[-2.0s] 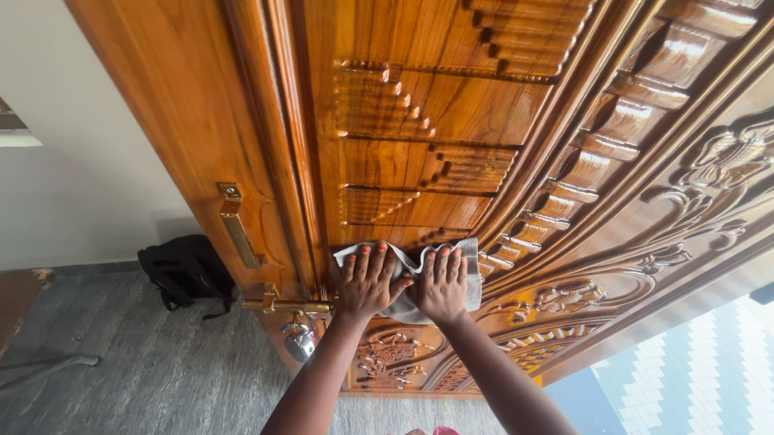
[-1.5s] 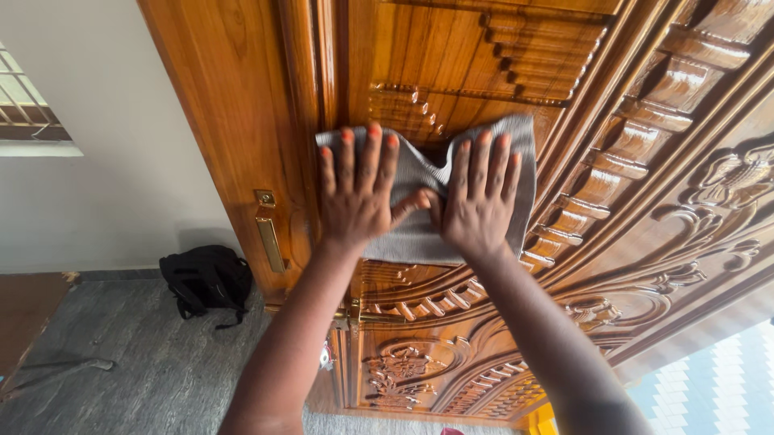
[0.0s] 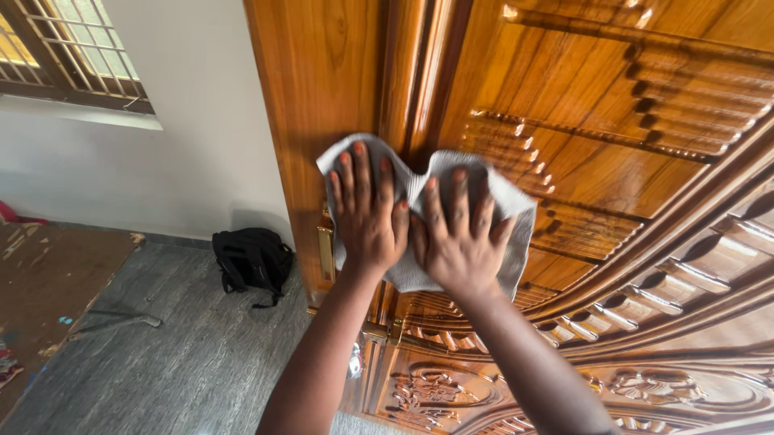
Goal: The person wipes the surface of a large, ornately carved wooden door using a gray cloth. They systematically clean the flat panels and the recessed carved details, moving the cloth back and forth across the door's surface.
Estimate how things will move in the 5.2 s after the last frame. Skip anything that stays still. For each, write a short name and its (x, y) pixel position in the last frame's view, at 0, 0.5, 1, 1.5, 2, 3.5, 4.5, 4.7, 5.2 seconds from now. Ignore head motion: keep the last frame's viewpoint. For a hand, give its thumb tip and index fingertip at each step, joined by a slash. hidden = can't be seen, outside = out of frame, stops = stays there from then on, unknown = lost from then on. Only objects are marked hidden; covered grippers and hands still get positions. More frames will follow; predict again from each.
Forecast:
gray cloth: (423, 217) (402, 284) (431, 270) (541, 286) (569, 295) (360, 242) (371, 301) (397, 299) (435, 206)
left hand: (401, 202)/(381, 158) (379, 268)/(359, 238) (418, 255)/(403, 226) (537, 274)/(519, 242) (590, 296)/(599, 260) (345, 242)/(336, 216) (364, 323)/(364, 302) (386, 317)/(391, 290) (427, 195)/(418, 153)
right hand: (415, 214)/(435, 175) (397, 285)/(396, 256) (440, 274)/(438, 240) (544, 287)/(562, 256) (570, 298)/(605, 271) (338, 270)/(347, 237) (374, 323)/(385, 294) (401, 312)/(419, 281) (441, 209)/(454, 174)

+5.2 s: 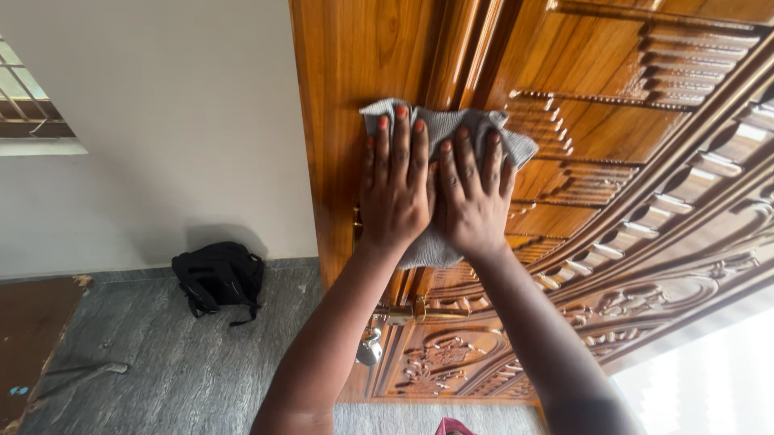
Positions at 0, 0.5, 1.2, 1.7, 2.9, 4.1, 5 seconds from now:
gray cloth: (439, 179) (431, 262) (426, 289) (561, 174) (526, 279) (728, 212) (653, 282)
left hand: (432, 169)/(418, 126) (418, 256)/(412, 229) (420, 296)/(406, 268) (557, 163)/(542, 114) (519, 270)/(515, 244) (710, 207)/(720, 168) (662, 285)/(678, 260)
right hand: (441, 182)/(448, 144) (434, 263)/(432, 236) (434, 311)/(437, 280) (561, 181)/(624, 147) (508, 273)/(528, 250) (723, 220)/outside (634, 291)/(655, 267)

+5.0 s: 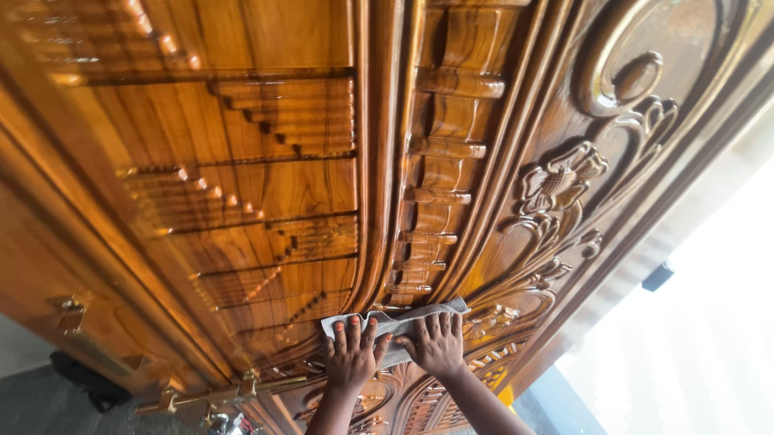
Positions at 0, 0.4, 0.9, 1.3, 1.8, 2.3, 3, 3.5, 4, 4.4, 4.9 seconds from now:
gray cloth: (394, 332) (391, 306) (470, 233) (529, 208) (495, 281) (454, 333) (410, 209) (402, 227) (393, 243) (378, 299) (356, 328)
left hand: (391, 337)/(373, 317) (399, 307)/(372, 281) (477, 236)/(430, 192) (534, 206)/(512, 158) (507, 283)/(504, 246) (455, 339)/(438, 311) (383, 195)/(354, 159) (384, 211)/(368, 179) (383, 243)/(368, 210) (374, 297)/(364, 275) (350, 328)/(328, 308)
right hand: (397, 339)/(421, 310) (403, 313)/(434, 280) (475, 244)/(528, 196) (531, 221)/(580, 179) (496, 293)/(520, 249) (448, 341)/(466, 303) (414, 214)/(435, 164) (400, 218)/(419, 177) (395, 243)/(418, 205) (384, 302)/(401, 272) (361, 331)/(381, 297)

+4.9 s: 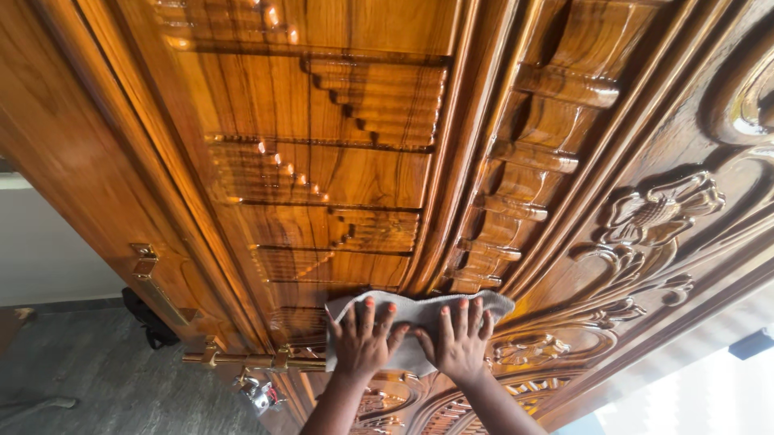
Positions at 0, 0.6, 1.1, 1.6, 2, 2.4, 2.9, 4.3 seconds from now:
gray cloth: (414, 330) (413, 235) (413, 247) (442, 268) (487, 269) (601, 247) (683, 243) outside
left hand: (406, 328)/(391, 304) (407, 228)/(388, 180) (402, 239)/(383, 196) (440, 258)/(417, 217) (500, 259)/(486, 216) (606, 250)/(597, 199) (708, 248)/(720, 203) outside
right hand: (416, 333)/(446, 303) (414, 245)/(471, 194) (414, 249)/(472, 206) (448, 268)/(500, 231) (501, 268)/(535, 237) (603, 252)/(678, 207) (714, 248)/outside outside

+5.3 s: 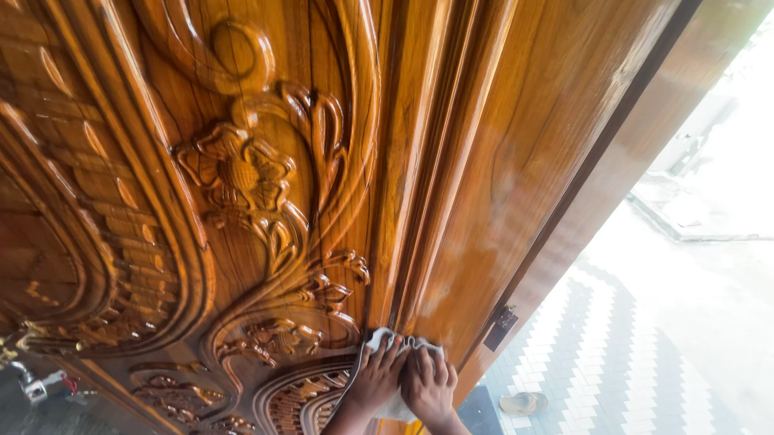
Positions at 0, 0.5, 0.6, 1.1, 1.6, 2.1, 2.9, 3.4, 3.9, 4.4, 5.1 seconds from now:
gray cloth: (397, 372) (421, 281) (418, 246) (371, 260) (334, 330) (330, 353) (270, 252) (200, 206) (225, 248) (246, 310) (204, 335)
left hand: (407, 364)/(414, 337) (442, 284)/(447, 248) (440, 245)/(442, 204) (363, 251)/(364, 215) (332, 336)/(328, 311) (331, 362)/(322, 332) (262, 270)/(231, 214) (184, 190)/(160, 155) (217, 246)/(209, 213) (245, 313)/(243, 289) (211, 336)/(201, 309)
right hand: (407, 365)/(412, 346) (436, 284)/(451, 258) (436, 255)/(446, 226) (377, 262)/(381, 231) (329, 339)/(340, 313) (317, 364)/(345, 333) (263, 272)/(305, 223) (218, 199)/(222, 169) (231, 250)/(250, 220) (251, 312)/(270, 291) (192, 337)/(216, 315)

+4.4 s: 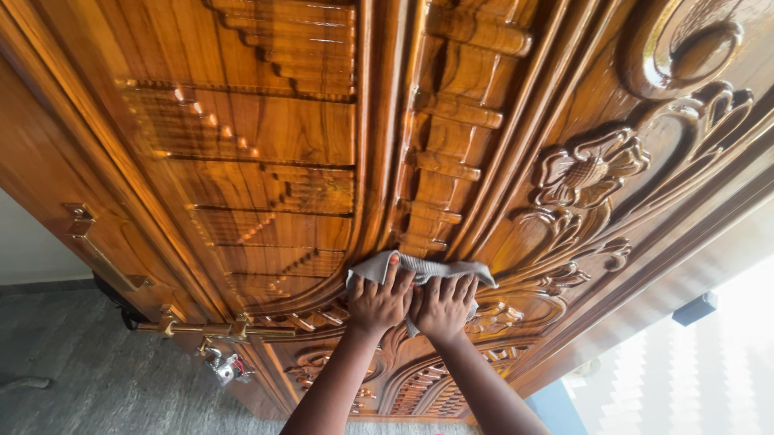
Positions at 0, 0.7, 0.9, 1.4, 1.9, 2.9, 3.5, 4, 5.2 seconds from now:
gray cloth: (415, 284) (365, 310) (367, 301) (362, 217) (259, 160) (311, 295) (373, 250) (472, 162) (442, 304)
left hand: (411, 287)/(412, 264) (365, 310)/(357, 285) (364, 298)/(352, 270) (359, 216)/(338, 165) (237, 158)/(200, 107) (307, 291)/(296, 281) (380, 254)/(359, 213) (488, 189)/(465, 114) (444, 308)/(434, 282)
right hand: (418, 286)/(439, 264) (360, 313)/(376, 290) (360, 303)/(391, 274) (366, 230)/(417, 187) (253, 164)/(281, 102) (306, 293)/(311, 271) (373, 260)/(390, 225) (491, 176)/(527, 134) (448, 302)/(466, 283)

